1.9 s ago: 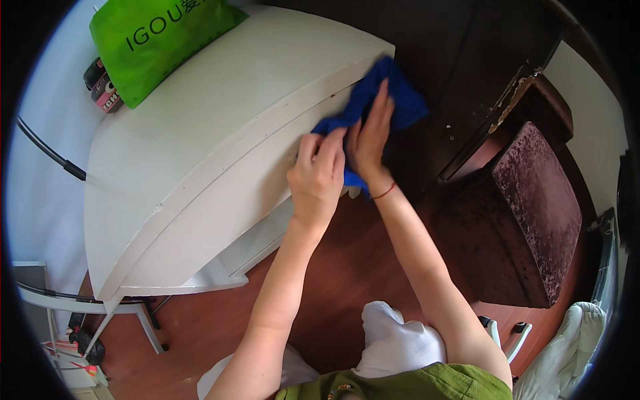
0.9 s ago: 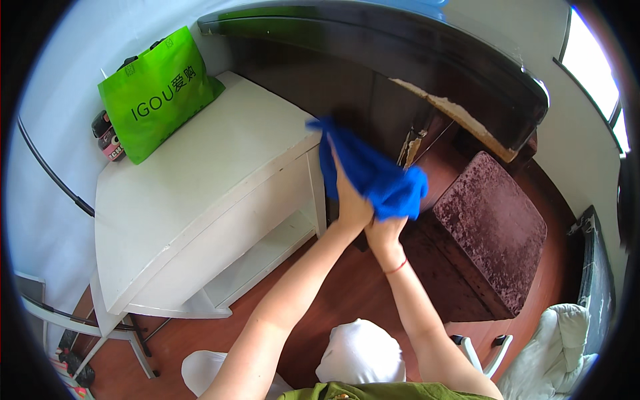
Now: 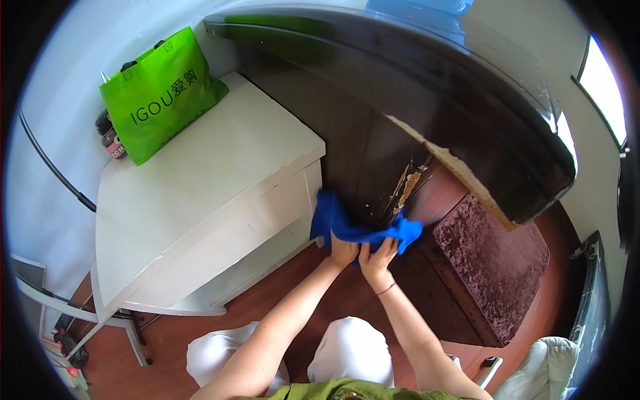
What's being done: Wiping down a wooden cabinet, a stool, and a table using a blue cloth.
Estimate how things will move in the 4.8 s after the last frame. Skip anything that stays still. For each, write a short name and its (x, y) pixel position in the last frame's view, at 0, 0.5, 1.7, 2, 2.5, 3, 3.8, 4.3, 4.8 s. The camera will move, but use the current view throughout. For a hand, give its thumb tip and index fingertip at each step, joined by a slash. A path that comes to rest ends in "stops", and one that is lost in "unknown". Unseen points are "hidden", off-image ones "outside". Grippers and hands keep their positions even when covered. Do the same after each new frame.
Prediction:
blue cloth: (360, 228) (365, 184) (393, 163) (356, 217) (367, 243) (433, 179) (371, 156) (307, 88) (280, 72)
left hand: (357, 232)/(359, 218) (401, 198)/(396, 168) (415, 180)/(396, 143) (362, 229)/(355, 204) (370, 248)/(367, 230) (418, 176)/(404, 143) (368, 180)/(362, 121) (290, 40)/(270, 33) (259, 32)/(244, 31)
right hand: (361, 239)/(389, 229) (398, 208)/(438, 185) (448, 181)/(469, 163) (381, 236)/(403, 209) (375, 247)/(398, 230) (421, 145)/(470, 111) (383, 188)/(403, 168) (313, 118)/(313, 99) (288, 88)/(279, 70)

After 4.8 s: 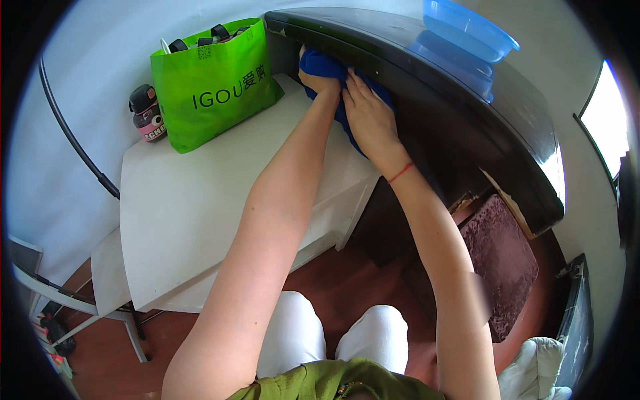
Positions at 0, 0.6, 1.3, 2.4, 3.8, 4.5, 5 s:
blue cloth: (342, 85) (347, 93) (432, 208) (381, 274) (380, 287) (429, 211) (412, 217)
left hand: (325, 41)/(306, 35) (333, 65)/(324, 64) (436, 235)/(443, 208) (386, 275)/(391, 246) (378, 279)/(374, 279) (387, 179)/(389, 164) (404, 230)/(375, 192)
right hand: (352, 103)/(346, 84) (362, 122)/(358, 100) (432, 219)/(445, 205) (383, 266)/(383, 264) (392, 290)/(382, 282) (454, 226)/(465, 220) (423, 218)/(443, 208)

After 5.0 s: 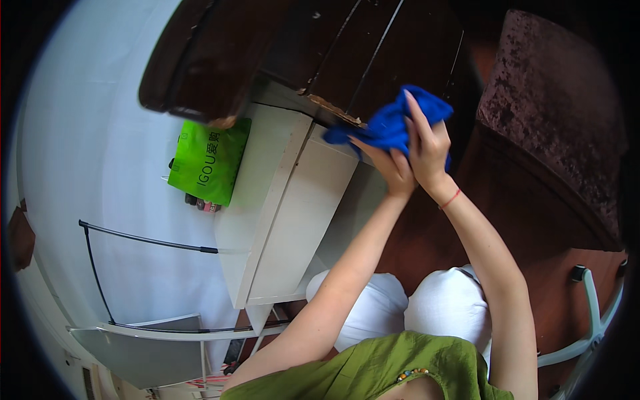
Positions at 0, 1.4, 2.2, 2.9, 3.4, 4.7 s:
blue cloth: (392, 128) (376, 112) (432, 45) (459, 135) (478, 85) (389, 158)
left hand: (393, 147)/(347, 133) (333, 93)/(311, 92) (407, 110)/(414, 91) (442, 170)/(441, 155) (456, 134)/(460, 113) (348, 146)/(345, 137)
right hand: (409, 118)/(407, 93) (393, 25)/outside (405, 71)/(405, 48) (452, 131)/(457, 122) (462, 92)/(467, 91) (376, 163)/(381, 140)

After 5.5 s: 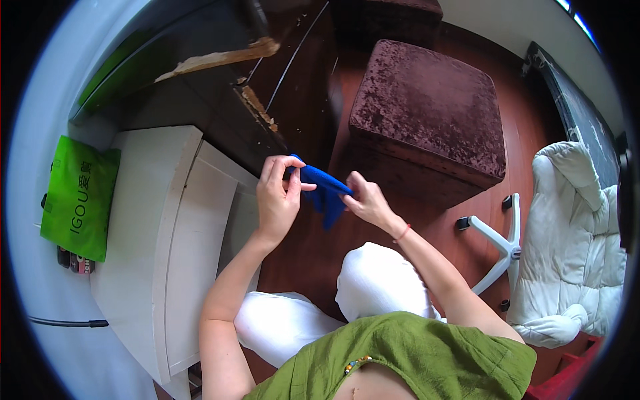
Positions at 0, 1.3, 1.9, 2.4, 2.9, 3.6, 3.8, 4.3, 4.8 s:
blue cloth: (323, 188) (403, 126) (452, 116) (465, 92) (468, 77) (433, 63) (421, 60) (417, 53) (405, 61)
left hand: (298, 170)/(302, 166) (387, 119)/(372, 90) (445, 79)/(447, 79) (458, 110)/(460, 81) (452, 83)/(466, 70) (401, 52)/(408, 45) (381, 65)/(395, 48) (396, 45)/(408, 46) (363, 72)/(378, 57)
right hand: (343, 197)/(350, 190) (425, 129)/(426, 105) (480, 101)/(479, 95) (464, 116)/(478, 94) (467, 93)/(471, 76) (432, 69)/(428, 57) (417, 72)/(406, 59) (431, 64)/(421, 50) (418, 77)/(397, 63)

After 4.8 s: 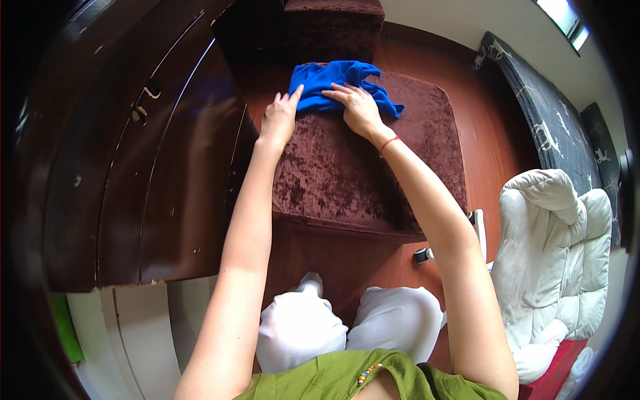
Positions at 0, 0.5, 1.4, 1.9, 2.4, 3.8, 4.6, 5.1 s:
blue cloth: (333, 86) (327, 185) (347, 140) (408, 97) (408, 198) (356, 218) (339, 41) (346, 110)
left hand: (281, 109)/(299, 85) (278, 221)/(289, 191) (329, 155)/(337, 145) (370, 93)/(386, 84) (368, 213)/(397, 207) (346, 218)/(336, 200) (292, 37)/(304, 13) (327, 127)/(333, 97)
right hand: (350, 104)/(323, 90) (362, 217)/(332, 187) (387, 153)/(370, 139) (438, 104)/(428, 88) (442, 225)/(431, 201) (392, 218)/(393, 198) (380, 41)/(367, 24) (360, 123)/(352, 116)

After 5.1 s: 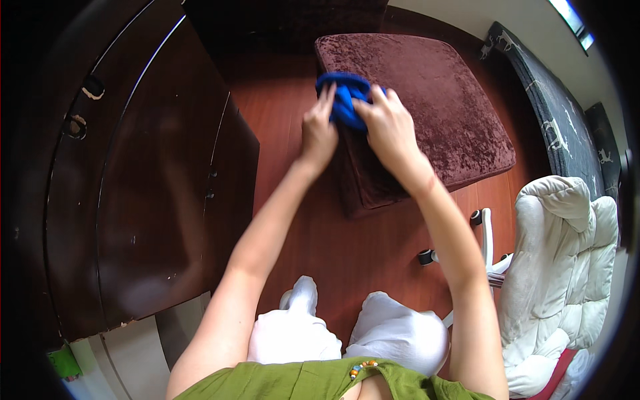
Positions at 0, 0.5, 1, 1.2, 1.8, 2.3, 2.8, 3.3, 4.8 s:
blue cloth: (348, 98) (381, 212) (362, 208) (357, 224) (386, 200) (450, 194) (371, 195) (383, 162) (420, 222)
maroon velvet cube stool: (412, 120) (412, 120) (412, 120) (412, 120) (412, 120) (412, 120) (387, 125) (379, 108) (379, 111)
left hand: (325, 117)/(333, 83) (348, 218)/(371, 196) (350, 225)/(362, 220) (335, 231)/(350, 223) (357, 217)/(365, 210) (416, 206)/(436, 199) (355, 197)/(367, 191) (327, 173)/(339, 149) (361, 208)/(355, 179)
right hand: (365, 113)/(355, 105) (411, 232)/(411, 217) (376, 215)/(374, 207) (378, 232)/(375, 223) (390, 203)/(399, 194) (451, 193)/(464, 184) (373, 217)/(383, 198) (409, 191)/(412, 185) (433, 206)/(446, 197)

